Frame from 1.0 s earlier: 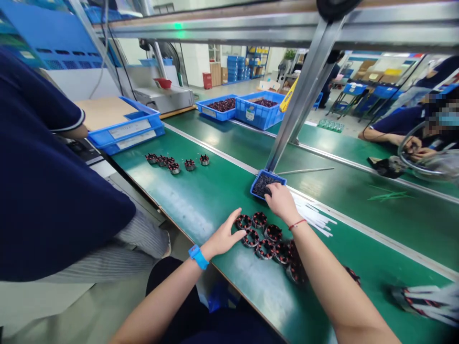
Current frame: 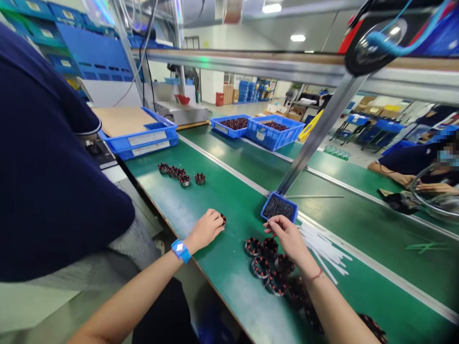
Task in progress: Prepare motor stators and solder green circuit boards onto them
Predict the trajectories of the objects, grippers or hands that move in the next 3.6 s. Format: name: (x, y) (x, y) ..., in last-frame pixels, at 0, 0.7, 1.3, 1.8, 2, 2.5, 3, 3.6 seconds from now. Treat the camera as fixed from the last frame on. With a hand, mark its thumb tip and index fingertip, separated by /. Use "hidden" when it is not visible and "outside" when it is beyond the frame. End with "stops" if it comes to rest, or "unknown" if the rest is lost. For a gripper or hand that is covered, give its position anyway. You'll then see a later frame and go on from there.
black stator with copper windings: (222, 220) (227, 272) (241, 293) (242, 294) (243, 296) (242, 295) (233, 299) (234, 310)
left hand: (223, 227)/(223, 228) (231, 263)/(237, 262) (248, 284)/(253, 291) (248, 284)/(250, 292) (249, 284)/(250, 293) (247, 285)/(246, 291) (238, 315)/(239, 287) (241, 321)/(242, 293)
right hand: (270, 220)/(267, 225) (242, 258)/(243, 261) (256, 271)/(256, 274) (251, 279)/(251, 280) (254, 281)/(251, 280) (250, 280)/(246, 282) (243, 291)/(245, 294) (246, 299)/(247, 308)

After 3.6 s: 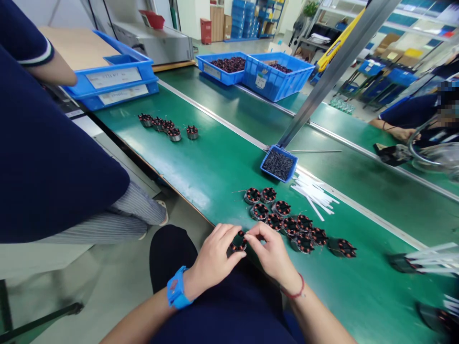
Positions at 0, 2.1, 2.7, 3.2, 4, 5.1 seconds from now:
black stator with copper windings: (192, 132) (211, 171) (227, 218) (233, 223) (235, 225) (237, 225)
left hand: (243, 250)/(243, 231) (206, 169)/(208, 167) (229, 208)/(233, 211) (240, 222)/(242, 225) stops

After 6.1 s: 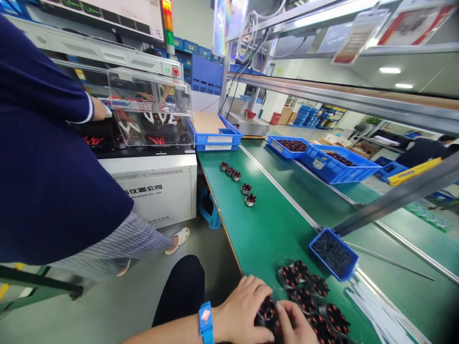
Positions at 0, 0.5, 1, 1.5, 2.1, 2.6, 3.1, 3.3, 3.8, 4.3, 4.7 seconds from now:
black stator with copper windings: (267, 311) (272, 310) (275, 316) (296, 312) (293, 309) stops
black stator with copper windings: (250, 200) (250, 200) (250, 200) (250, 200) (251, 197) (266, 266) (271, 301) (268, 292) (268, 294) (272, 299) (267, 296)
left hand: (272, 343)/(273, 295) (274, 338)/(278, 302) (277, 341)/(285, 308) (303, 333)/(299, 296) (251, 202)/(253, 198) (273, 278)/(269, 267) (281, 301)/(285, 307) (280, 293)/(282, 301) (280, 296)/(283, 303) (280, 296)/(282, 303) (276, 297)/(276, 293)
right hand: (278, 303)/(276, 307) (286, 319)/(278, 307) (293, 324)/(280, 317) (335, 267)/(326, 257) (330, 253)/(326, 255) (326, 265)/(320, 258) (303, 306)/(296, 305) (302, 307)/(296, 307) (292, 300)/(286, 299) (288, 300)/(279, 297) (287, 297)/(278, 299)

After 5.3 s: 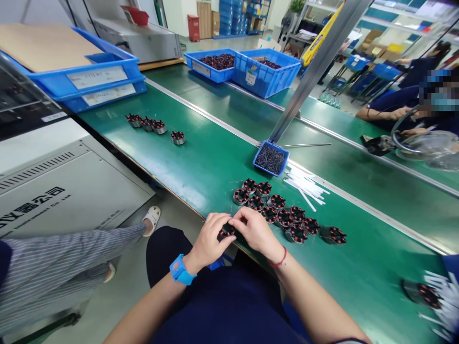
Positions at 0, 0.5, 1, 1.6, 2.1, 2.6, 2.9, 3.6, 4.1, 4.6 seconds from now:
black stator with copper windings: (246, 218) (246, 218) (246, 218) hidden hidden (250, 221) (263, 247) (284, 249) (329, 265) hidden
black stator with copper windings: (226, 232) (241, 235) (280, 245) (314, 263) (314, 253) (309, 254) (303, 254) (324, 249) hidden hidden
black stator with copper windings: (240, 197) (240, 197) (240, 197) hidden hidden (243, 193) (254, 214) (274, 230) hidden hidden
black stator with copper windings: hidden (269, 212) (269, 212) (269, 212) (269, 212) (269, 212) (269, 212) (299, 239) (334, 247) hidden
black stator with copper windings: (285, 218) (285, 218) (285, 218) (285, 218) (285, 218) (285, 218) (285, 218) (296, 213) hidden hidden
black stator with copper windings: (296, 214) (296, 214) (296, 214) (296, 214) (296, 214) (296, 214) (296, 214) (296, 214) (318, 213) hidden
black stator with copper windings: (297, 233) (297, 233) (297, 233) (297, 233) (297, 233) (297, 233) (297, 233) (297, 233) (332, 229) hidden
black stator with copper windings: (311, 226) (311, 226) (311, 226) (311, 226) (311, 226) (311, 226) (311, 226) (318, 220) (335, 216) hidden
left hand: (233, 234)/(234, 220) (241, 239)/(243, 228) (279, 250)/(275, 231) (299, 264)/(309, 254) unknown
right hand: (231, 220)/(236, 225) (249, 236)/(253, 237) (293, 252)/(283, 240) (325, 279)/(325, 255) (302, 279)/(326, 246) (297, 277)/(322, 246) (282, 271)/(311, 243) (310, 256)/(323, 225) (344, 255)/(348, 235) (389, 257)/(385, 250)

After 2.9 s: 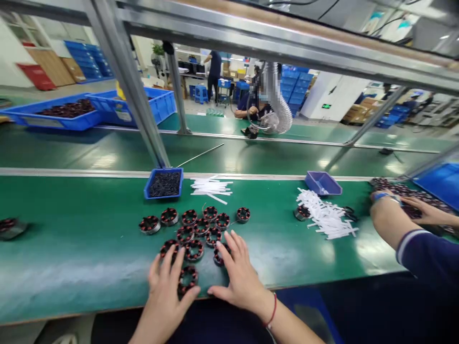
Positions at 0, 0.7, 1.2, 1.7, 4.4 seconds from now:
black stator with copper windings: (186, 280) (206, 264) (249, 244) hidden hidden
black stator with copper windings: (221, 255) (239, 234) hidden hidden hidden
black stator with copper windings: (10, 227) (10, 227) (10, 227) (10, 227) (99, 248)
black stator with copper windings: outside outside outside outside (111, 227)
black stator with copper windings: (169, 250) (195, 251) hidden hidden hidden
black stator with copper windings: (194, 250) (215, 243) (246, 227) hidden hidden
black stator with copper windings: (210, 213) (210, 213) (228, 206) hidden hidden
black stator with copper windings: (213, 236) (213, 236) (240, 213) hidden hidden
black stator with copper windings: (222, 221) (227, 213) (239, 200) hidden hidden
left hand: (195, 277)/(185, 248) (203, 279)/(206, 225) (254, 260)/(241, 220) (278, 221)/(278, 203) (113, 211)/(118, 207)
right hand: (213, 288)/(218, 241) (234, 249)/(231, 214) (255, 226)/(252, 209) (268, 210)/(266, 206) (179, 306)/(182, 264)

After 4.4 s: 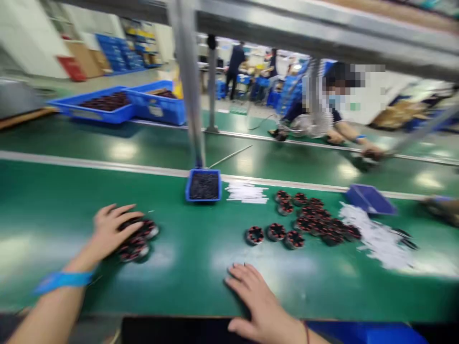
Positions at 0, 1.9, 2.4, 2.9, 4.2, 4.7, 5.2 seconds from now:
black stator with copper windings: (133, 251) hidden hidden (208, 280) (205, 284) (204, 286) (203, 298)
black stator with copper windings: (146, 230) (193, 251) stops

